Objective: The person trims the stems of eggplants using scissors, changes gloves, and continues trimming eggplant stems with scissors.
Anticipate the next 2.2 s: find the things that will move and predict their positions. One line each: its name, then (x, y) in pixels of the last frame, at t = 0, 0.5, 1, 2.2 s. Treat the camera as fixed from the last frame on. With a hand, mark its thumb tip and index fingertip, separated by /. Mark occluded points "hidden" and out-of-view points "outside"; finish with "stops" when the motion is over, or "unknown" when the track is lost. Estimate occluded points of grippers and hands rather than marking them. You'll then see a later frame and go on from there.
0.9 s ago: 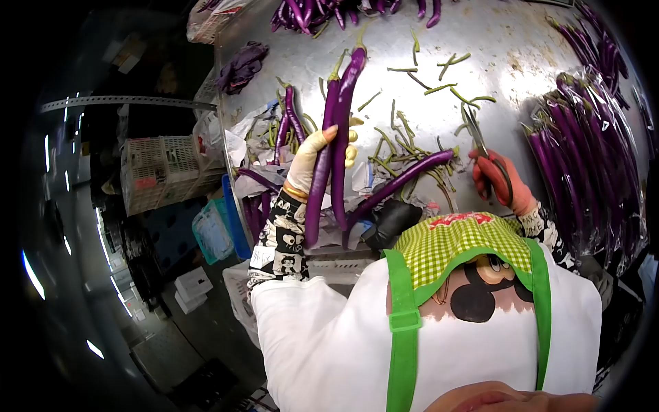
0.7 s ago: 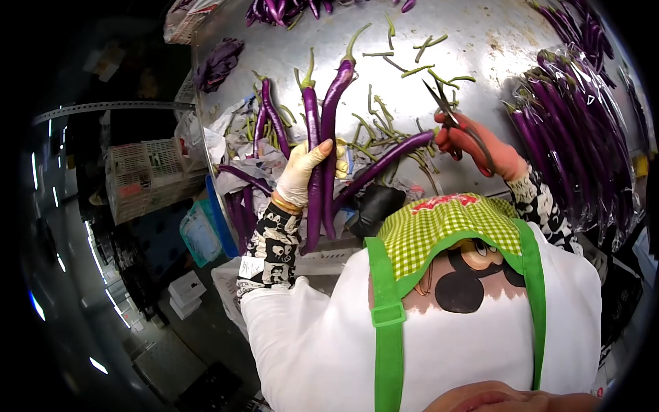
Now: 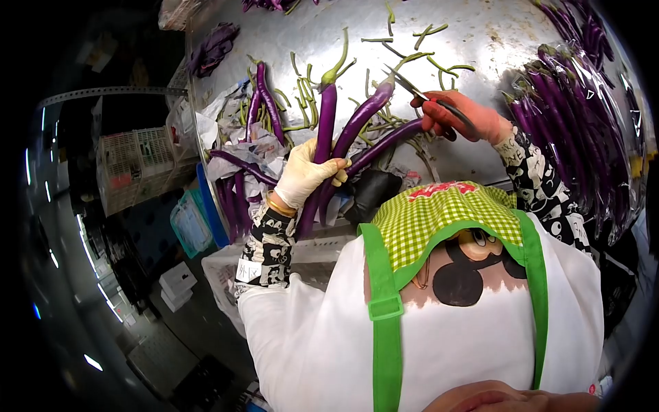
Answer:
pair of long purple eggplants: (334, 147) (337, 162) (346, 158) (227, 174)
metal scissors: (432, 102) (440, 114) (444, 120) (455, 122)
left hand: (343, 160)/(340, 152) (341, 157)/(354, 150) (356, 163)/(358, 160) (234, 167)/(228, 167)
right hand: (423, 105)/(419, 112) (437, 108)/(427, 121) (436, 122)/(442, 139) (449, 119)/(446, 130)

